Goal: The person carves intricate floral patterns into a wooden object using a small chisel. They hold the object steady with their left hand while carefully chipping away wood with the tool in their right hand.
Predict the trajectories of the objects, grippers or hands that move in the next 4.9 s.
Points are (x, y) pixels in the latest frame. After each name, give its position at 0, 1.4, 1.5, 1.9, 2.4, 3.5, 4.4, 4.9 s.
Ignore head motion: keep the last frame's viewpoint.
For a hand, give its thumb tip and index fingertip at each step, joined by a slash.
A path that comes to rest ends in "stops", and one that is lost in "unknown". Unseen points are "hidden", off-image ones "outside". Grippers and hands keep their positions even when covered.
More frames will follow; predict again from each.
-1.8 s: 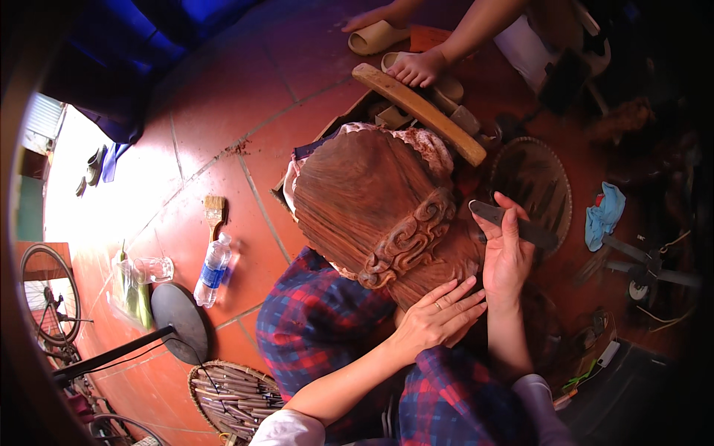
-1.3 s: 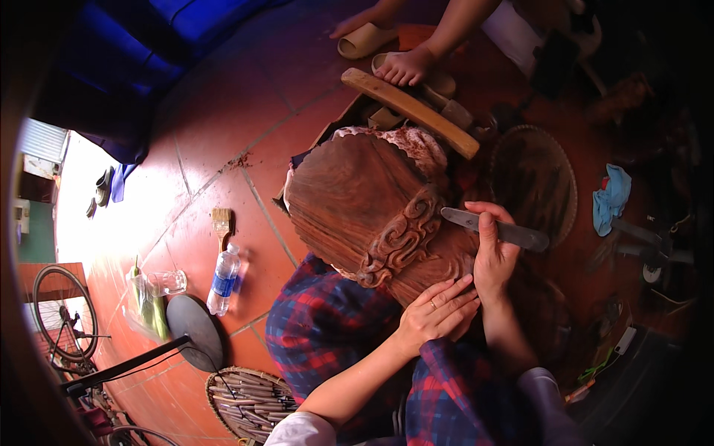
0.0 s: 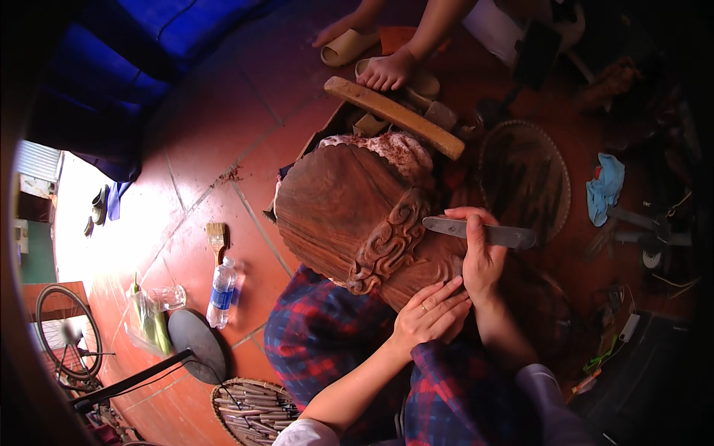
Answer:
flat metal carving blade: (480, 232) (476, 276) (465, 275) (427, 273) (387, 269) (358, 278) (357, 283) (428, 283)
left hand: (460, 308)/(468, 300) (429, 319)/(415, 308) (403, 307)/(376, 293) (385, 290)/(372, 289) (407, 279)/(355, 255) (389, 274)/(351, 255) (380, 290)/(358, 270) (428, 321)/(429, 322)
right hand: (472, 216)/(453, 214) (447, 282)/(454, 257) (398, 314)/(416, 295) (314, 358)/(313, 348) (329, 341)/(347, 333) (325, 352)/(334, 340) (316, 366)/(329, 348) (418, 297)/(402, 264)

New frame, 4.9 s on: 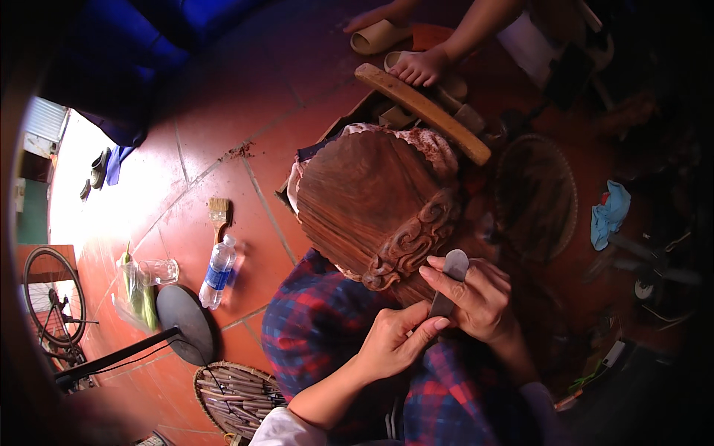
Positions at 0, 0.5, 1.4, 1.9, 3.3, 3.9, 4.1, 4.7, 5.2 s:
flat metal carving blade: (448, 285) (541, 241) (491, 228) (487, 238) (482, 275) (506, 227) (491, 230) (490, 218) (499, 220)
left hand: (443, 324)/(442, 325) (475, 328)/(479, 281) (493, 317)/(491, 253) (491, 328)/(481, 249) (484, 337)/(469, 339) (508, 311)/(507, 247) (499, 312)/(492, 250) (499, 316)/(487, 238) (497, 315)/(492, 240)
right hand: (436, 298)/(430, 264) (538, 223)/(502, 218) (458, 227)/(456, 233) (453, 226)/(456, 228) (482, 250)/(471, 228) (464, 227)/(465, 216) (453, 234)/(453, 222) (456, 224)/(453, 214) (462, 225)/(460, 212)

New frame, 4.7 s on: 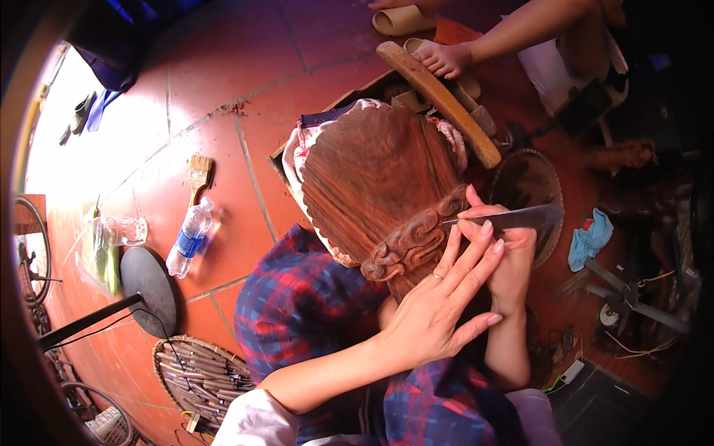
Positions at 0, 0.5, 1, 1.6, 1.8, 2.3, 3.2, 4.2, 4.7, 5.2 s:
flat metal carving blade: (504, 220) (514, 224) (507, 212) (509, 220) (508, 214) (536, 243) (499, 260) (504, 253) (496, 263) (493, 266)
left hand: (499, 319)/(501, 240) (496, 318)/(506, 243) (495, 310)/(499, 236) (493, 315)/(500, 238) (495, 312)/(500, 234) (483, 320)/(485, 275) (485, 247)/(512, 246) (485, 236)/(508, 253) (481, 238)/(509, 251) (471, 238)/(504, 247)
right hand: (467, 220)/(466, 210) (473, 222)/(474, 209) (470, 215)/(472, 204) (466, 222)/(469, 207) (472, 217)/(471, 206) (509, 235)/(509, 217) (478, 232)/(480, 221) (476, 232)/(478, 222) stops

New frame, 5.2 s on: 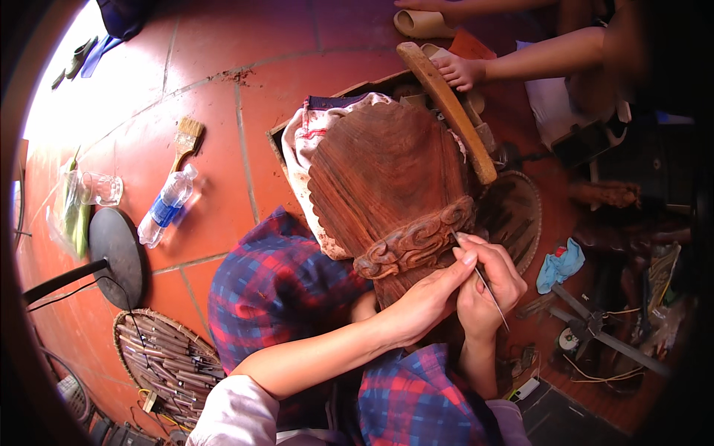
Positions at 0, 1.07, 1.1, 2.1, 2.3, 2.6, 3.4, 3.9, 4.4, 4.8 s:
flat metal carving blade: (482, 279) (489, 272) (490, 269) (489, 255) (503, 262) (500, 260) (497, 268) (482, 281) (475, 286) (479, 279)
left hand: (465, 249)/(493, 262) (471, 242)/(500, 261) (473, 241)/(501, 260) (473, 242)/(501, 245) (471, 242)/(499, 246) (471, 240)/(501, 243) (469, 246)/(495, 253) (463, 259)/(486, 270) (463, 256)/(485, 276) (462, 263)/(479, 279)
right hand: (470, 246)/(470, 236) (476, 245)/(471, 232) (479, 244)/(474, 230) (483, 242)/(478, 229) (481, 245)/(476, 231) (482, 242)/(477, 229) (482, 247)/(476, 232) (467, 257)/(470, 245) (471, 253)/(471, 240) (466, 261)/(464, 245)

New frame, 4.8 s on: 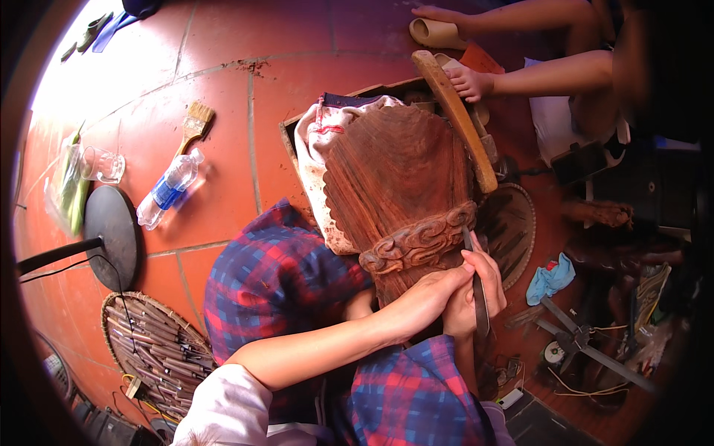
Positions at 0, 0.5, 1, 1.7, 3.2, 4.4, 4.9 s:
flat metal carving blade: (476, 283) (463, 287) (448, 292) (476, 281) (493, 280) (491, 276) (469, 291)
left hand: (461, 267)/(475, 284) (462, 264)/(477, 285) (456, 276)/(468, 298) (474, 260)/(486, 293) (479, 264)/(499, 261) (479, 260)/(496, 266) (461, 265)/(480, 270)
right hand: (467, 265)/(465, 250) (453, 277)/(454, 263) (442, 285)/(440, 277) (468, 276)/(460, 267) (468, 252)/(474, 254) (464, 251)/(473, 240) (451, 260)/(456, 251)

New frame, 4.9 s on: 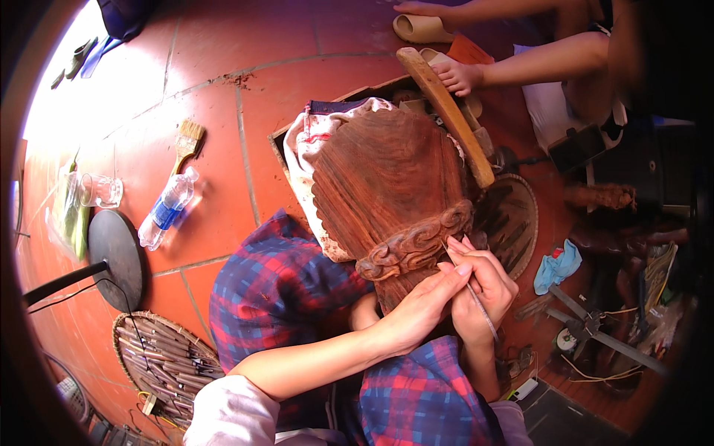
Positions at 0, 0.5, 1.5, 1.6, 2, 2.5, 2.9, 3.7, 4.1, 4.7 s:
flat metal carving blade: (471, 290) (480, 281) (487, 287) (477, 287) (478, 292) (476, 299) (489, 278) (461, 293) (463, 287) (488, 291)
left hand: (461, 264)/(482, 267) (460, 258)/(485, 264) (486, 290)/(494, 285) (478, 289)/(486, 281) (473, 283)/(482, 276) (469, 290)/(476, 293) (467, 279)/(481, 270) (451, 282)/(465, 276) (448, 278)/(467, 272) (440, 333)/(449, 327)
right hand: (450, 260)/(455, 250) (457, 252)/(462, 244) (457, 256)/(474, 262) (452, 255)/(468, 260) (452, 258)/(466, 264) (446, 264)/(463, 268) (466, 252)/(473, 245) (447, 264)/(456, 260) (448, 261)/(456, 256) (480, 274)/(480, 265)

